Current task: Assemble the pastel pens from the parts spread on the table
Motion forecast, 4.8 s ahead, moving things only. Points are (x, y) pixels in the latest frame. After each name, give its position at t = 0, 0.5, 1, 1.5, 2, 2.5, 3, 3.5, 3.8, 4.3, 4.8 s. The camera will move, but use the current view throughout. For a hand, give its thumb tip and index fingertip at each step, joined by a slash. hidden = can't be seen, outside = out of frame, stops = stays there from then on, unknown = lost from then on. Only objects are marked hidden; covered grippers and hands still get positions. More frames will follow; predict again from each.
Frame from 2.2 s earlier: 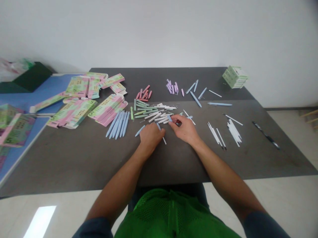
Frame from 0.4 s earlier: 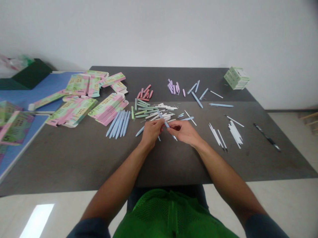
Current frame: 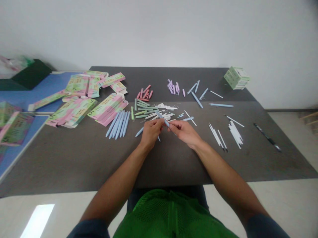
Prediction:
light blue pen barrel: (167, 124) (171, 125) (170, 124) (168, 124) (167, 125) (171, 121) (177, 123) (175, 120) (175, 119) (157, 117) (122, 120)
light blue pen tip section with refill: (160, 116) (161, 118) (159, 118) (158, 118) (159, 120) (160, 122) (170, 135) (169, 134) (170, 129) (152, 123) hidden
left hand: (164, 119)/(166, 126) (164, 121)/(164, 129) (165, 118)/(162, 122) (165, 119)/(161, 119) (166, 119)/(164, 121) (165, 122)/(161, 121) (175, 132)/(175, 137) (173, 132)/(170, 138) (171, 132)/(168, 137) (155, 125)/(154, 123) (120, 126)/(121, 125)
right hand: (168, 127)/(167, 131) (168, 126)/(163, 119) (167, 126)/(165, 120) (169, 122)/(169, 130) (169, 124)/(169, 131) (179, 112)/(179, 121) (177, 115)/(177, 119) (174, 119)/(176, 119) (172, 120)/(177, 122) (161, 121)/(160, 119) (147, 130)/(145, 130)

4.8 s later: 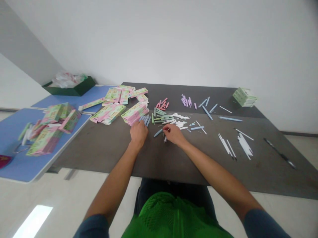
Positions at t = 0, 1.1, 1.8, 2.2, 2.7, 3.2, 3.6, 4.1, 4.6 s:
purple pen barrel: hidden hidden hidden (183, 101) (183, 101) (180, 101) (176, 110) (175, 124) (174, 129)
left hand: (144, 126)/(144, 126) (168, 129)/(168, 127) (171, 127)/(171, 126) (165, 120)/(167, 122) (167, 122)/(168, 124) (169, 124)/(171, 126) (171, 120)/(170, 117) (173, 120)/(172, 121) (173, 120)/(171, 120)
right hand: (164, 131)/(162, 131) (184, 129)/(182, 130) (185, 129)/(182, 130) (196, 113)/(193, 113) (188, 105)/(187, 106) (182, 104)/(184, 104) (180, 114)/(180, 117) (177, 132)/(177, 130) (176, 135)/(174, 132)

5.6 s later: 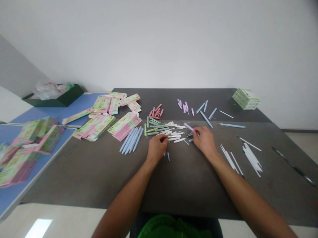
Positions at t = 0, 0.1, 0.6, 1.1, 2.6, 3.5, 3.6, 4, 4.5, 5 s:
purple pen barrel: (189, 127) (193, 124) (189, 116) (194, 118) stops
green pen barrel: hidden hidden hidden (153, 120) (179, 133) (183, 133) (183, 133) (183, 133) (184, 133) (193, 137)
left hand: (166, 139)/(169, 139) (165, 139)/(167, 139) (164, 139)/(168, 140) (159, 139)/(164, 140) (155, 127)/(158, 127) (155, 122)/(159, 121) unknown
right hand: (194, 131)/(192, 131) (196, 127)/(195, 128) (188, 121)/(187, 121) (157, 121)/(157, 122) (185, 139)/(181, 136) (190, 137)/(187, 136) (190, 138)/(186, 136) (189, 138)/(186, 137) (190, 137)/(187, 136) (195, 137)/(194, 132)

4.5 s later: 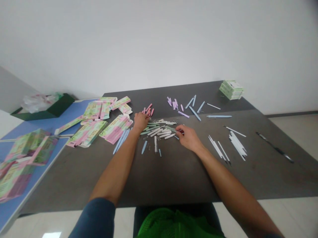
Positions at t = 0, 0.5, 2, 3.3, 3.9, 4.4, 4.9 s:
green pen barrel: (171, 129) (177, 135) (174, 138) (174, 142) (170, 143) stops
green pen tip section: hidden (166, 140) (171, 144) (166, 146) stops
left hand: (149, 117)/(150, 117) (168, 133)/(168, 130) (173, 145)/(175, 143) (166, 137)/(168, 137) (167, 140)/(169, 139) (165, 137)/(167, 137) unknown
right hand: (178, 133)/(175, 132) (180, 132)/(180, 127) (186, 129)/(187, 126) (187, 143)/(184, 144) (184, 127)/(181, 127) (184, 129)/(182, 129) (181, 126)/(181, 126)

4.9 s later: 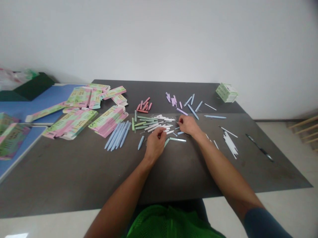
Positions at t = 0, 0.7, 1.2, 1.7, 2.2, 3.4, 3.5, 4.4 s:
thin white pen refill: hidden hidden (174, 132) (175, 133) (176, 134) (180, 128) (179, 126) (176, 128)
right hand: (180, 124)/(179, 123) (175, 131)/(172, 131) (174, 133)/(172, 130) (173, 135)/(173, 134) (172, 136)/(173, 132) (180, 126)/(177, 127) (179, 125)/(177, 125) (173, 130)/(171, 129)

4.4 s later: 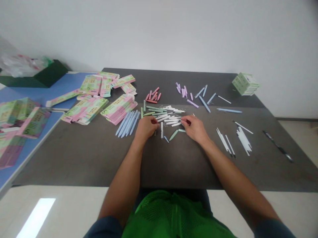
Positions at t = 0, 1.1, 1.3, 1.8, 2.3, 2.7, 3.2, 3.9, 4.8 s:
left hand: (158, 125)/(158, 125) (161, 125)/(162, 127) (166, 123)/(168, 124) (167, 124)/(168, 125) (168, 125)/(169, 125) (171, 122)/(172, 122) (176, 123)/(176, 123) (176, 124)/(173, 122) (154, 122)/(157, 122)
right hand: (182, 121)/(180, 121) (181, 123)/(178, 126) (181, 124)/(179, 126) (182, 124)/(180, 126) (182, 122)/(181, 128) (183, 123)/(181, 121) (180, 124)/(178, 124) (179, 124)/(179, 124) (179, 127)/(178, 127)

